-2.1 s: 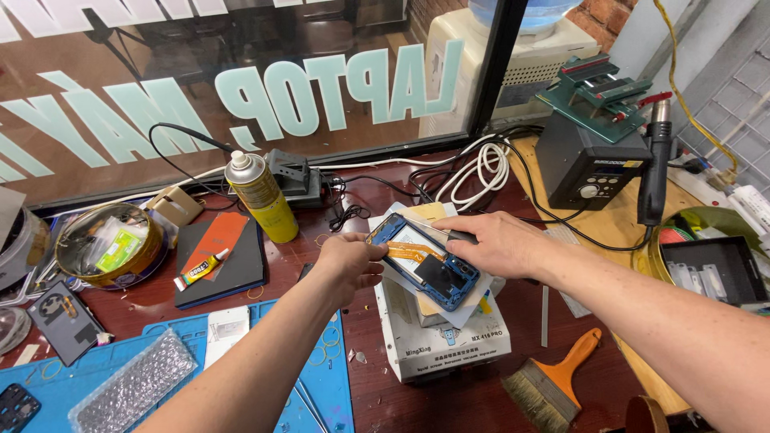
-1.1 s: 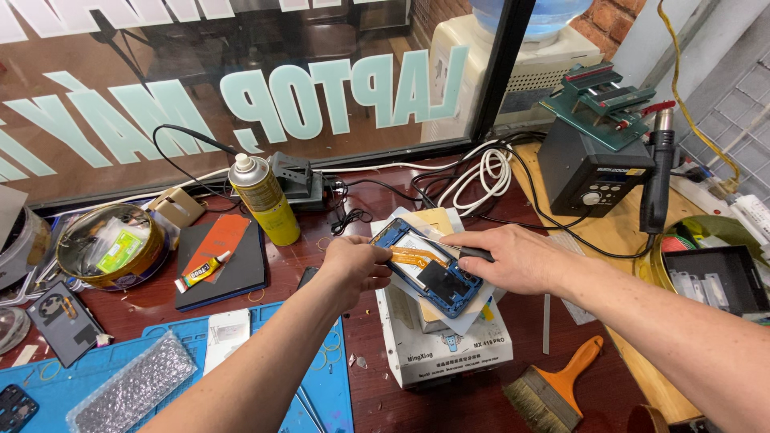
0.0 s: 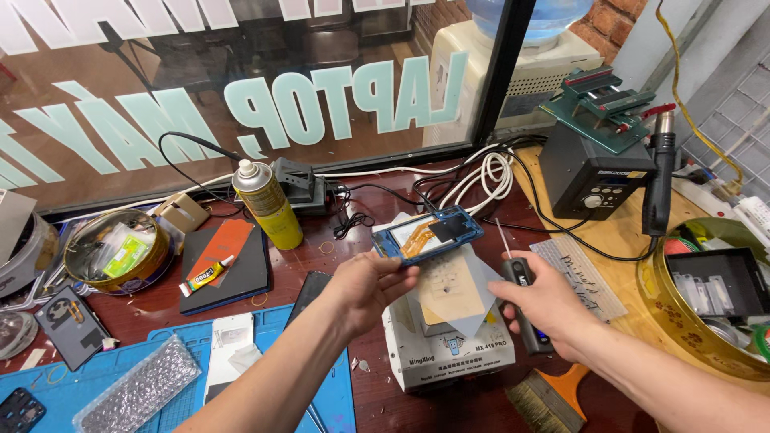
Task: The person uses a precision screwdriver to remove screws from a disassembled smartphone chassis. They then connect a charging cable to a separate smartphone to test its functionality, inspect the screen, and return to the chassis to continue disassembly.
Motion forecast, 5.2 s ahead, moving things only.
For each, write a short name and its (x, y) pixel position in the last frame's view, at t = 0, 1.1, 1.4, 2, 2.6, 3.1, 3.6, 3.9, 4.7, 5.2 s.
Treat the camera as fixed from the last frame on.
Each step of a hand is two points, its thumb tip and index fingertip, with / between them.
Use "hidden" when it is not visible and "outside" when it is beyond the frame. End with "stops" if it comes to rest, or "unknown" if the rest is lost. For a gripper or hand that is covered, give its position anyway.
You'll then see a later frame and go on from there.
black electric precision screwdriver: (527, 303) (492, 295) (490, 283) (489, 283) (491, 281) (497, 285) (499, 288) (503, 293) (504, 299) (495, 284)
left hand: (395, 258)/(396, 257) (414, 270)/(395, 249) (414, 268)/(398, 249) (412, 269)/(394, 249) (412, 268)/(394, 249) (412, 269)/(394, 249) (409, 268)/(393, 246) (398, 263)/(394, 243) (405, 272)/(389, 243) (407, 273)/(392, 246)
right hand: (490, 284)/(501, 262) (472, 300)/(443, 271) (467, 287)/(439, 261) (467, 288)/(436, 262) (467, 288)/(439, 261) (469, 291)/(441, 261) (476, 294)/(443, 266) (481, 301)/(445, 272) (480, 304)/(454, 275) (472, 291)/(449, 265)

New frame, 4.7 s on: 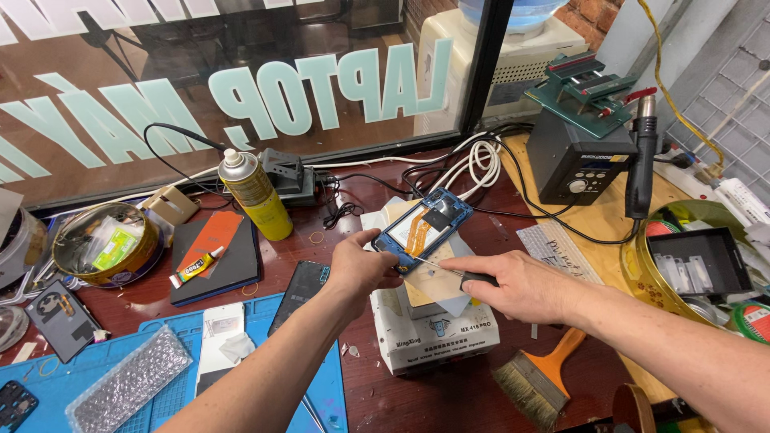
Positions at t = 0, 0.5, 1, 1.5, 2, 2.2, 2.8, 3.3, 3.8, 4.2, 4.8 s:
black electric precision screwdriver: (490, 283) (481, 269) (479, 271) (539, 290) (539, 294) (538, 294) (528, 299) (531, 296) (529, 292) (535, 296) (539, 294)
left hand: (394, 260)/(378, 232) (396, 261)/(381, 235) (398, 262)/(383, 234) (427, 268)/(395, 240) (421, 271)/(388, 241) (420, 269)/(388, 241) (421, 271)/(390, 240) (421, 271)/(390, 241) (416, 262)/(386, 241) (419, 261)/(389, 241) (420, 263)/(394, 240)
right hand: (466, 288)/(441, 261) (459, 275)/(437, 251) (457, 278)/(437, 257) (501, 272)/(490, 243) (502, 269)/(492, 241) (502, 270)/(491, 242) (493, 275)/(482, 247) (494, 272)/(480, 243) (496, 272)/(485, 243) stops

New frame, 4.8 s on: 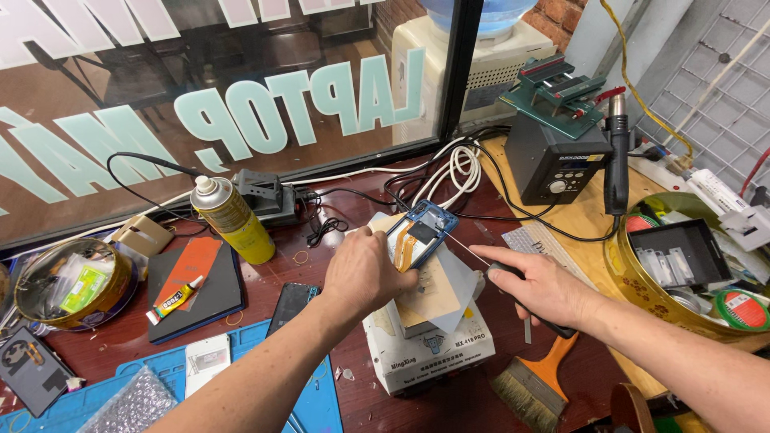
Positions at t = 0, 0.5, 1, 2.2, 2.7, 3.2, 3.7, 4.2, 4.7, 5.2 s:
black electric precision screwdriver: (529, 297) (528, 300) (541, 298) (514, 315) (516, 324) (528, 317) (519, 283) (532, 296) (520, 293) (521, 299)
right hand: (489, 275)/(475, 248) (485, 277)/(471, 250) (495, 276)/(477, 250) (477, 301)/(454, 273) (475, 306)/(449, 278) (487, 293)/(464, 265) (475, 256)/(464, 233) (489, 264)/(477, 241) (480, 263)/(468, 239) (483, 266)/(472, 245)

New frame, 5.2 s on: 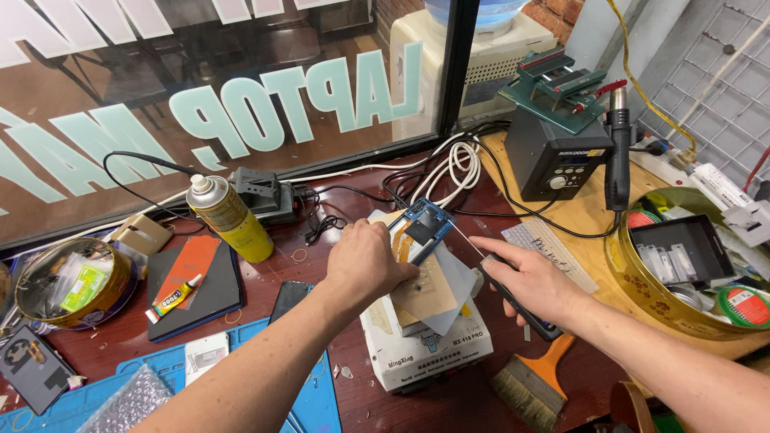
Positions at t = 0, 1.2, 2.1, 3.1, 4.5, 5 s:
black electric precision screwdriver: (520, 296) (516, 289) (502, 283) (508, 276) (386, 273) (282, 335)
left hand: (414, 277)/(381, 247) (414, 276)/(383, 245) (416, 277)/(384, 245) (416, 277)/(383, 245) (318, 180)/(327, 182) (234, 240)/(237, 237)
right hand: (482, 263)/(471, 241) (474, 257)/(463, 232) (457, 257)/(444, 238) (460, 247)/(447, 227) (349, 242)/(343, 234) (299, 304)/(310, 315)

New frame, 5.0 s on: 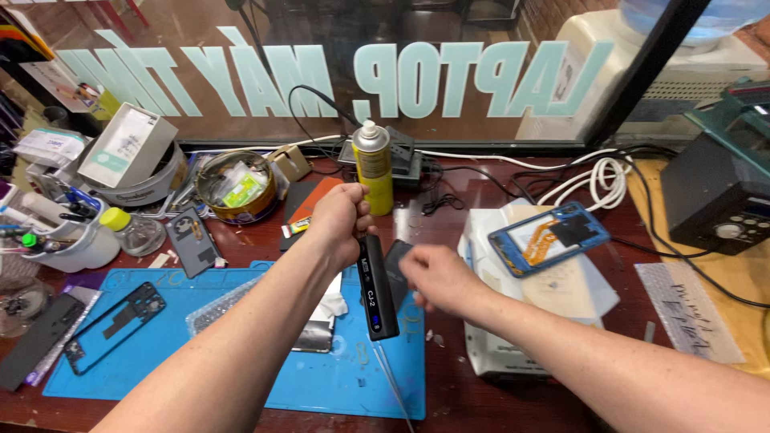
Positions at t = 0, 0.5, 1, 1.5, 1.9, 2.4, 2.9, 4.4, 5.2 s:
black electric precision screwdriver: (377, 287) (351, 297) (399, 275) (440, 257) (464, 251) (467, 261) (464, 257) (400, 224) (472, 237)
metal tweezers: (392, 382) (410, 398) (418, 243) (604, 218) (615, 193) (599, 211) (565, 178) (457, 205) (433, 288)
left hand: (362, 190)/(364, 188) (344, 195)/(352, 204) (416, 179)/(424, 185) (499, 151)/(499, 165) (529, 151)/(527, 158) (538, 174)/(542, 184) (543, 180)/(544, 193) (403, 139)/(400, 146) (440, 132)/(442, 144)
right hand: (401, 265)/(405, 279) (392, 364)/(409, 356) (455, 199)/(454, 216) (550, 165)/(527, 169) (578, 157)/(550, 161) (564, 182)/(546, 198) (549, 175)/(548, 197) (447, 207)/(445, 208) (445, 215)/(444, 217)

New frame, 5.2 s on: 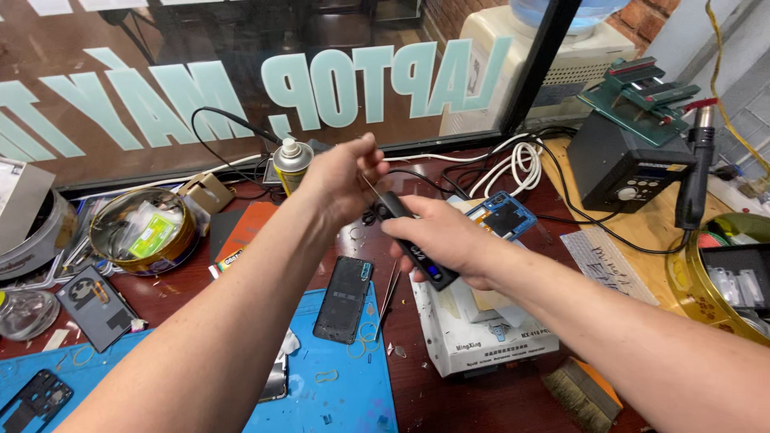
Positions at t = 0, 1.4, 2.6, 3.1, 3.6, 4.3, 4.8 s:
black electric precision screwdriver: (416, 241) (551, 256) (554, 262) (546, 261) (541, 261) stops
left hand: (367, 139)/(371, 150) (478, 249)/(445, 227) (486, 249)/(452, 229) stops
right hand: (386, 224)/(386, 225) (515, 226)/(494, 211) (510, 232)/(490, 219) (504, 230)/(484, 218) (499, 231)/(480, 219) (501, 231)/(482, 218) (504, 231)/(486, 218)

